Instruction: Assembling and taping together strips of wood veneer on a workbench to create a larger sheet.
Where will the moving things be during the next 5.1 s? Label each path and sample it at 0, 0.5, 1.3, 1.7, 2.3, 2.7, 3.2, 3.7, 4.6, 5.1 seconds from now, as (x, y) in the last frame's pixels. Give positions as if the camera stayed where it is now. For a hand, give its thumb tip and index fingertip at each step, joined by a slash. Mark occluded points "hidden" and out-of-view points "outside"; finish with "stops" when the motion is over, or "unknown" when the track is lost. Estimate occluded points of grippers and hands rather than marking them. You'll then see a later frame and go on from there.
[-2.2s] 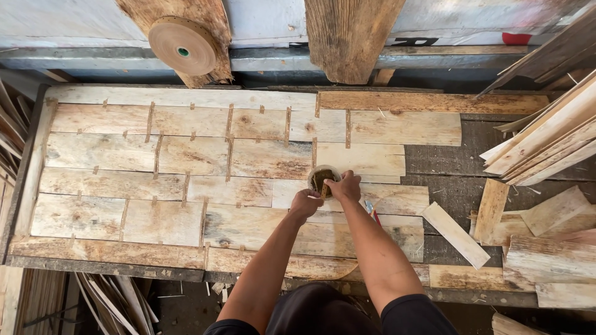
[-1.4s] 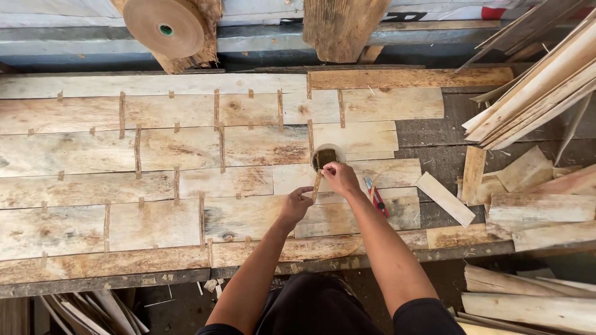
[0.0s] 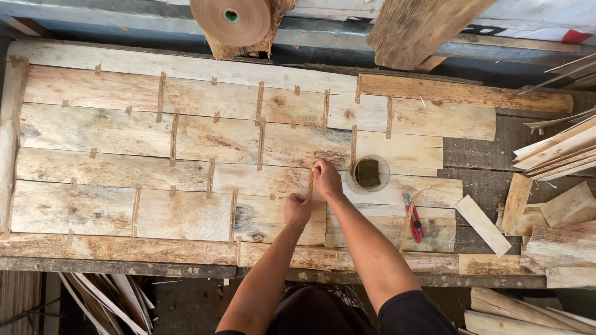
left hand: (309, 200)/(304, 202) (309, 197)/(303, 198) (309, 197)/(302, 198) (310, 199)/(301, 197) (294, 192)/(305, 168) (295, 192)/(306, 170) (293, 192)/(310, 170) (296, 191)/(304, 168) stops

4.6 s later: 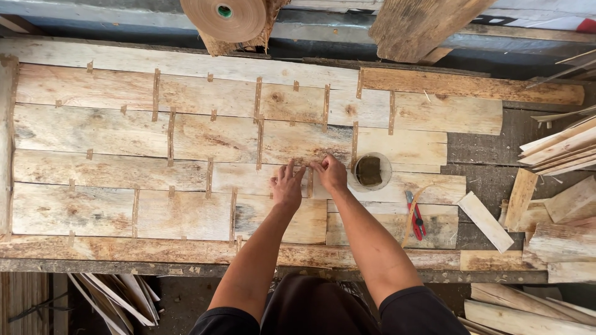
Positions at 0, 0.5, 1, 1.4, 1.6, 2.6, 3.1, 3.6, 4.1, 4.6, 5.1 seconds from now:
right hand: (310, 164)/(324, 169) (307, 170)/(323, 169) (306, 174)/(322, 169) (306, 178)/(322, 170) (306, 178)/(321, 169) (305, 198)/(317, 176) (310, 178)/(322, 172) (311, 179)/(322, 174) (309, 179)/(322, 174) stops

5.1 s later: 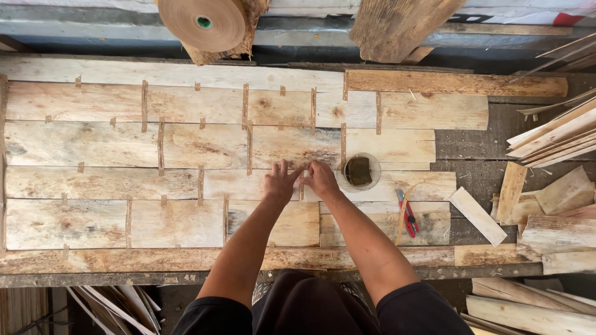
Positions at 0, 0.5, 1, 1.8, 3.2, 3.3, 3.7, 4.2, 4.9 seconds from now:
left hand: (288, 188)/(302, 164) (291, 189)/(303, 161) (289, 190)/(303, 161) (286, 191)/(301, 165) (285, 184)/(287, 164) (283, 187)/(286, 172) (304, 227)/(308, 213) (308, 231)/(309, 217) (302, 228)/(305, 204)
right hand: (296, 183)/(312, 175) (297, 193)/(309, 181) (298, 200)/(310, 182) (301, 193)/(314, 185) (302, 191)/(311, 188) (308, 189)/(312, 189) (326, 202)/(324, 200) (341, 225)/(345, 227) (331, 224)/(331, 210)

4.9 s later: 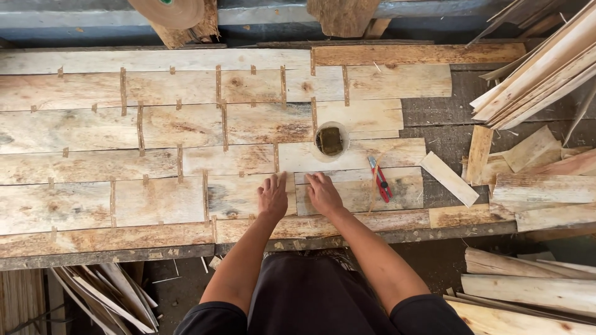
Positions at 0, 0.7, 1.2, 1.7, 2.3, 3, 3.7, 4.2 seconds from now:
long curled brown paper tape: (374, 180) (374, 180) (374, 180) (370, 212) (356, 211) (353, 222) (355, 221) (355, 213)
left hand: (282, 195)/(283, 172) (280, 197)/(283, 172) (308, 190)/(303, 177) (355, 188)/(352, 184) (347, 181)/(346, 179) (357, 182)/(354, 180) (362, 175)/(359, 159) (359, 168)/(363, 172)
right hand: (308, 187)/(307, 175) (310, 188)/(309, 177) (349, 188)/(352, 188) (375, 182)/(382, 179) (356, 190)/(357, 188) (358, 180)/(362, 179) (374, 163)/(373, 161) (377, 158)/(367, 158)

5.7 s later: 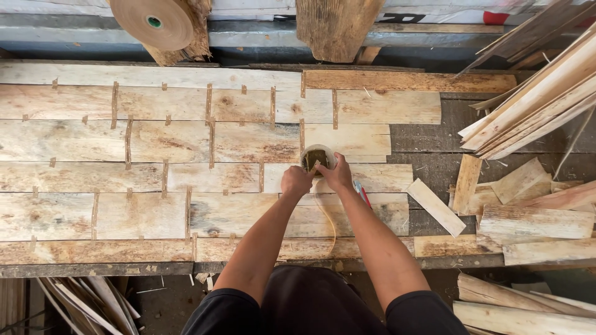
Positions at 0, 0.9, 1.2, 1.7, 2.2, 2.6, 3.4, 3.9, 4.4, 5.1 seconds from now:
short brown paper tape strip: (313, 170) (313, 172) (305, 175) (277, 198) (261, 206) stops
left hand: (316, 168)/(310, 183) (311, 179)/(307, 185) (297, 186)/(296, 188) (273, 208)/(272, 211) (261, 220)/(259, 223) (248, 209)/(249, 190) (244, 210)/(256, 189) stops
right hand: (317, 166)/(336, 152) (315, 162)/(337, 151) (332, 153)/(338, 153) (284, 187)/(287, 186) (262, 194)/(267, 196) (263, 194)/(265, 195) (259, 191)/(261, 191) stops

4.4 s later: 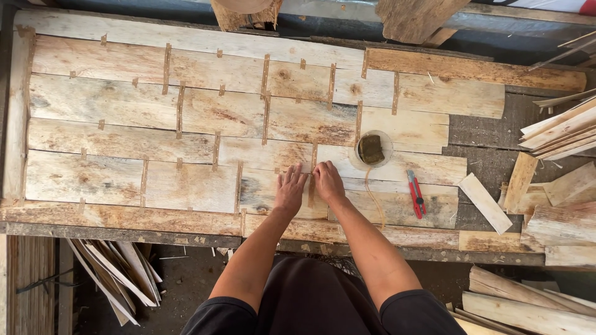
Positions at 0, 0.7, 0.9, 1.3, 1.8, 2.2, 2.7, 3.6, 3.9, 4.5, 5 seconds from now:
short brown paper tape strip: (311, 191) (312, 190) (312, 190) (311, 190) (311, 191) (312, 190) (311, 191) (311, 189) (314, 190) (302, 192) (292, 194)
left hand: (294, 190)/(306, 173) (293, 191)/(305, 172) (294, 191)/(306, 172) (296, 189)/(306, 173) (295, 190)/(305, 173) (294, 191)/(305, 172) (296, 191)/(304, 173) (313, 201)/(308, 213) (315, 201)/(314, 209) (346, 218)/(340, 217) (291, 204)/(287, 208)

